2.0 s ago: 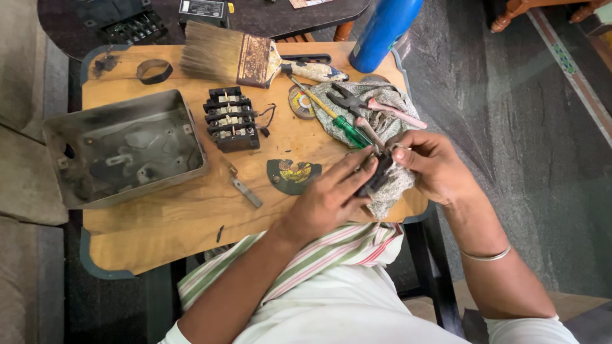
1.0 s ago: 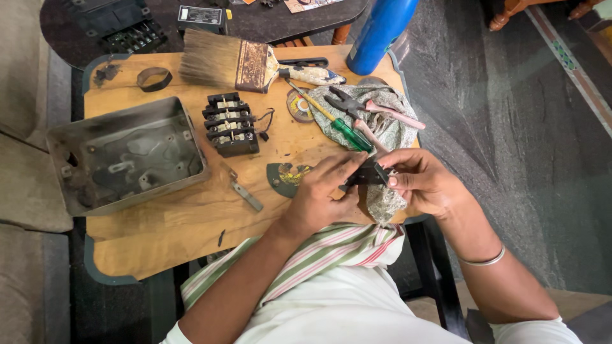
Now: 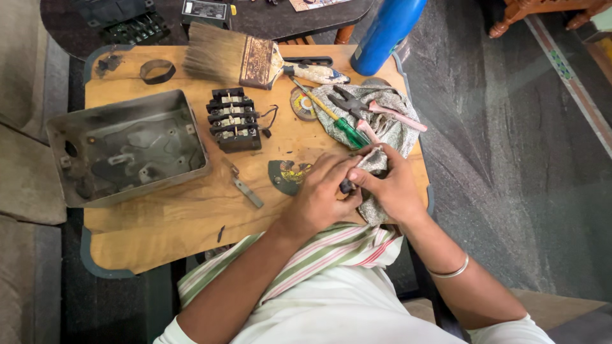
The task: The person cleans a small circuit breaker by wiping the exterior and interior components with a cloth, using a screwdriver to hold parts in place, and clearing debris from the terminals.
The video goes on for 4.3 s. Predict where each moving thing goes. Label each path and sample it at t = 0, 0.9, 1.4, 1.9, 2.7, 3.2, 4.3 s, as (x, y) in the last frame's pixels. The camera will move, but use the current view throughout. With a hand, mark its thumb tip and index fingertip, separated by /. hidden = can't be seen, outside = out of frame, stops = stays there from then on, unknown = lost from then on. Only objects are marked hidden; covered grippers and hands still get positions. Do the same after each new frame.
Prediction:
small black circuit breaker part: (354, 180) (341, 163) (327, 166) (332, 173) (338, 178) (333, 178) (334, 193)
left hand: (358, 191)/(357, 157) (352, 181)/(345, 146) (304, 146)/(334, 133) (311, 140)/(348, 138) (321, 148)/(344, 140) (319, 147)/(348, 151) (327, 146)/(343, 158)
right hand: (352, 173)/(358, 155) (365, 174)/(356, 161) (349, 160)/(349, 157) (349, 177)/(352, 165) (356, 154)/(353, 151) (359, 174)/(347, 166) (375, 185)/(341, 171)

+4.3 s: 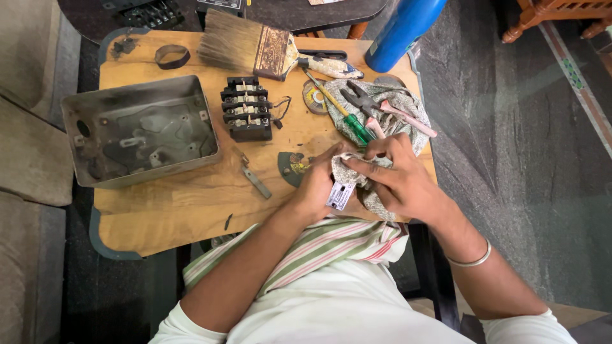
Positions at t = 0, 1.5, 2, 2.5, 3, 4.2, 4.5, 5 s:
left hand: (338, 139)/(353, 152) (309, 134)/(344, 148) (317, 139)/(348, 151) (344, 153)/(358, 160) (343, 152)/(360, 160) (341, 157)/(356, 157) (336, 148)/(352, 163) (328, 145)/(346, 151)
right hand: (384, 181)/(352, 165) (339, 214)/(335, 187) (363, 193)/(362, 161) (397, 175)/(367, 158) (390, 172)/(388, 160) (372, 174)/(370, 163) (364, 171)/(350, 163) (359, 192)/(349, 182)

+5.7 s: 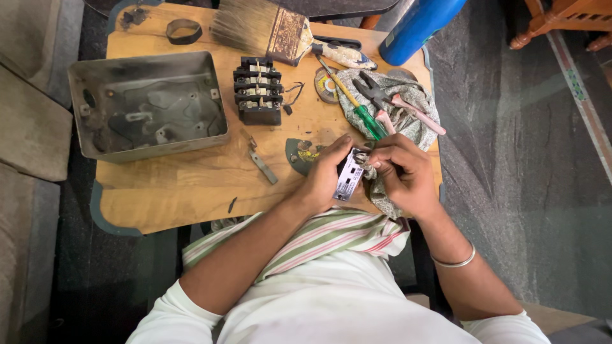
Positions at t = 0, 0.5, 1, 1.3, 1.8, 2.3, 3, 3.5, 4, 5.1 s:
small black circuit breaker part: (350, 175) (350, 173) (346, 167) (345, 168) (345, 161) (342, 167) (332, 161) (334, 163) (331, 163) (333, 171)
left hand: (344, 140)/(358, 149) (343, 141)/(362, 149) (336, 137)/(355, 145) (335, 137)/(353, 146) (332, 131)/(351, 139) (327, 124)/(352, 142) (325, 127)/(347, 140) (328, 129)/(344, 138) (329, 130)/(343, 141) (332, 130)/(346, 145)
right hand: (374, 162)/(372, 160) (395, 155)/(392, 156) (366, 179)/(353, 163) (365, 194)/(354, 182) (357, 199)/(339, 181) (366, 160)/(368, 148) (367, 163)/(370, 158) (350, 156)/(352, 149) (348, 174)/(343, 159) (373, 166)/(365, 156)

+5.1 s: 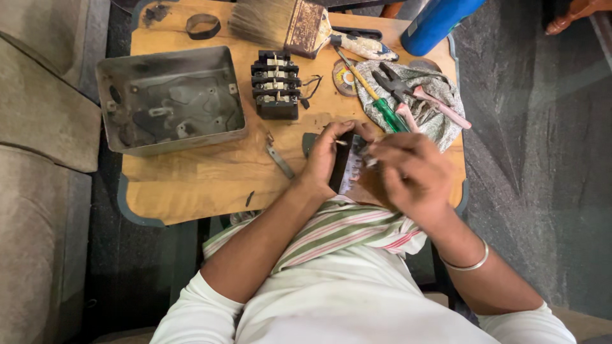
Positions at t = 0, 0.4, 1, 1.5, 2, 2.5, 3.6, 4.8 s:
left hand: (346, 123)/(361, 137) (336, 117)/(354, 131) (341, 121)/(359, 135) (347, 130)/(356, 137) (350, 132)/(360, 140) (346, 134)/(355, 144) (342, 132)/(349, 141) (341, 130)/(351, 135)
right hand: (388, 159)/(380, 149) (361, 201)/(349, 192) (377, 179)/(361, 174) (370, 172)/(366, 150) (380, 168)/(367, 152) (379, 165)/(369, 152) (374, 199)/(355, 193) (367, 173)/(355, 152)

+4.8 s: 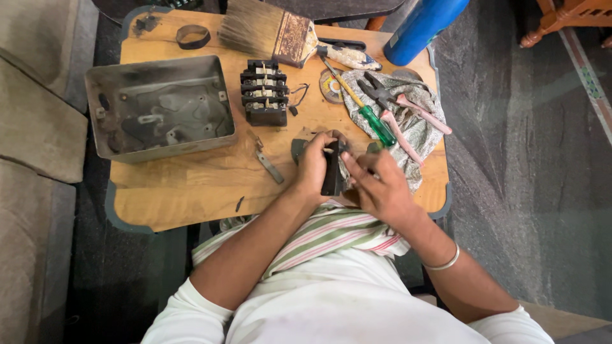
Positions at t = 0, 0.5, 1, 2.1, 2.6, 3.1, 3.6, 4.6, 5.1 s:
small black circuit breaker part: (334, 169) (338, 174) (337, 176) (339, 181) (343, 180) (348, 156) (360, 142) (352, 139) (343, 152)
left hand: (331, 138)/(341, 143) (337, 141)/(347, 150) (338, 142)/(348, 152) (335, 141)/(345, 155) (344, 148)/(351, 156) (333, 124)/(336, 131) (351, 136)/(341, 121) (360, 151)/(346, 123) (342, 159)/(339, 148)
right hand: (357, 179)/(345, 159) (366, 178)/(363, 171) (353, 185)/(354, 175) (347, 174)/(350, 165) (366, 141)/(363, 144) (364, 167)/(368, 153) (372, 164)/(375, 148) (377, 147)/(381, 138) (354, 165)/(348, 143)

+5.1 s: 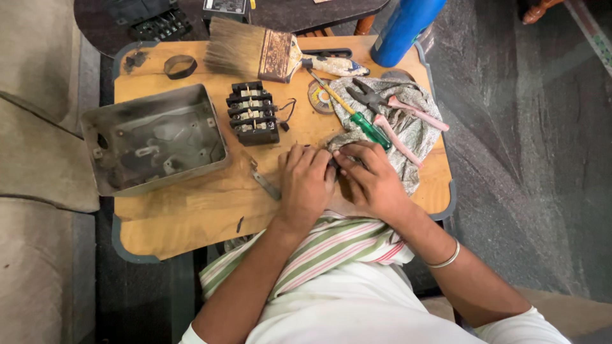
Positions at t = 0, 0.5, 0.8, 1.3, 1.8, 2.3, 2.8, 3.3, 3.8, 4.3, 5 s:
small black circuit breaker part: (334, 162) (338, 159) (339, 154) (348, 142) (333, 161) (331, 159) (329, 161) (331, 163) (334, 162) (333, 160) (351, 139)
left hand: (334, 168)/(329, 159) (337, 167)/(333, 160) (334, 167)/(329, 161) (329, 156)/(332, 145) (329, 161)/(328, 151) (329, 157)/(326, 150) (327, 162)/(324, 152) (329, 165)/(327, 154) (331, 165)/(329, 153) (335, 163)/(331, 153) (332, 155)/(332, 153)
right hand: (345, 175)/(335, 155) (351, 166)/(344, 146) (360, 153)/(351, 137) (408, 125)/(408, 117) (340, 155)/(335, 144) (348, 163)/(339, 151) (346, 163)/(336, 151) (350, 163)/(341, 152) (348, 176)/(339, 158) (348, 169)/(342, 155) (414, 132)/(409, 122)

